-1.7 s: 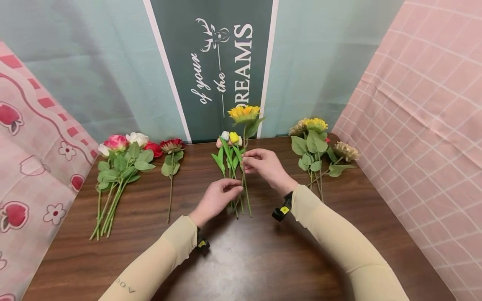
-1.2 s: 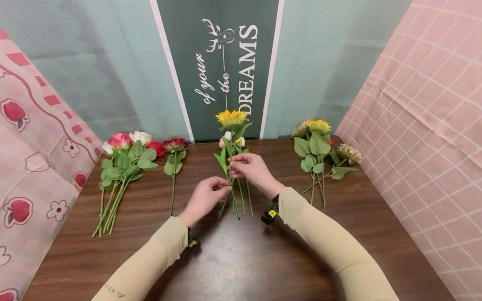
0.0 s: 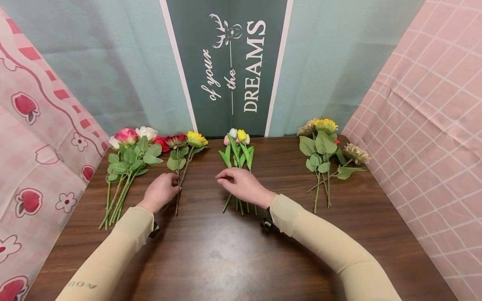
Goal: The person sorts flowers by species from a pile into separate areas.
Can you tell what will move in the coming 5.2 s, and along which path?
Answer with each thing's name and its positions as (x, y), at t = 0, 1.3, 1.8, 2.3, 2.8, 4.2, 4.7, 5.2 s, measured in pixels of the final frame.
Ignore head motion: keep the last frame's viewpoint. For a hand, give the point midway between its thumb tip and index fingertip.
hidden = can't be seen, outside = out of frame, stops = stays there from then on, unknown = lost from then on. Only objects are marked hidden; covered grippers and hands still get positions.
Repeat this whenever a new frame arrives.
yellow sunflower: (189, 157) (200, 154) stops
yellow sunflower: (325, 148) (325, 148) (325, 148) (328, 147) (334, 143) (242, 144) (222, 148) (192, 152)
left hand: (181, 183) (279, 192) unknown
right hand: (221, 181) (341, 150) (335, 158) (334, 160) (340, 153) (246, 159) (227, 163) (215, 177)

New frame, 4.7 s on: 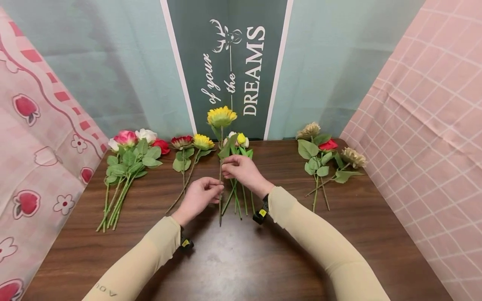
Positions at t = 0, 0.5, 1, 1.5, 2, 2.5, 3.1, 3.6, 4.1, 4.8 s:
yellow sunflower: (221, 150) (192, 155) stops
beige sunflower: (311, 149) (311, 149) (311, 149) (311, 149) (311, 149) (311, 149) (317, 151) (329, 146) (321, 137) (256, 153)
left hand: (225, 187) (196, 188) (195, 187) (231, 176) (285, 196) (310, 219) (307, 218) (297, 211) (286, 196) (256, 185)
right hand: (226, 166) (214, 180) (221, 184) (269, 168) (328, 159) (326, 160) (329, 162) (334, 150) (323, 143) (259, 161)

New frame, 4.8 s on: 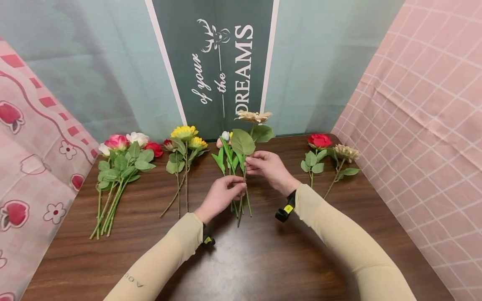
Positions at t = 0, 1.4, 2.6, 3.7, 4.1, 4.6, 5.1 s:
beige sunflower: (248, 152) (190, 151) (187, 157) stops
beige sunflower: (340, 167) (340, 167) (340, 167) (340, 167) (342, 167) (342, 163) (329, 144)
left hand: (250, 184) (175, 179) (178, 185) (290, 206) (306, 220) (301, 216) (286, 199)
right hand: (252, 160) (219, 175) (225, 178) (345, 164) (345, 178) (346, 169) (333, 150)

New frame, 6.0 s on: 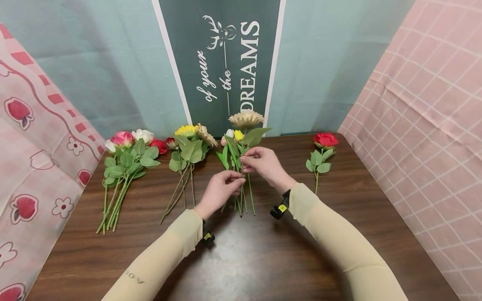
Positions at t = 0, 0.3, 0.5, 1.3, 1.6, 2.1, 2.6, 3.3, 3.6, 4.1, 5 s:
beige sunflower: (244, 151) (230, 152) (211, 147) (189, 159) (197, 159) stops
red rose: (319, 162) (319, 162) (319, 162) (319, 162) (319, 162) (319, 162) (319, 162) (318, 163) (319, 164) (317, 164) (241, 142)
left hand: (248, 180) (232, 178) (214, 176) (178, 181) (179, 181) (175, 175) (225, 172) (313, 209) (312, 212) (298, 203) (247, 178)
right hand: (246, 158) (235, 161) (235, 164) (238, 169) (242, 169) (254, 168) (303, 160) (328, 172) (326, 172) (321, 169) (243, 150)

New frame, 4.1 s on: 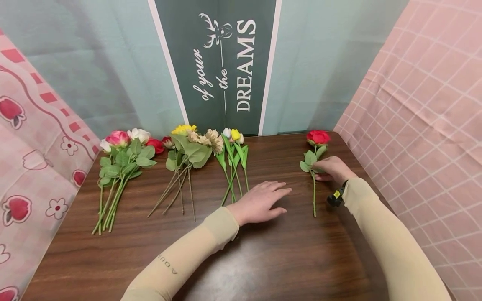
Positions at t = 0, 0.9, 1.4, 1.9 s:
red rose: (313, 163) (238, 141) (224, 146) (125, 145)
left hand: (295, 201) (244, 177) (227, 180) (126, 173)
right hand: (318, 168) (240, 149) (230, 153) (207, 173)

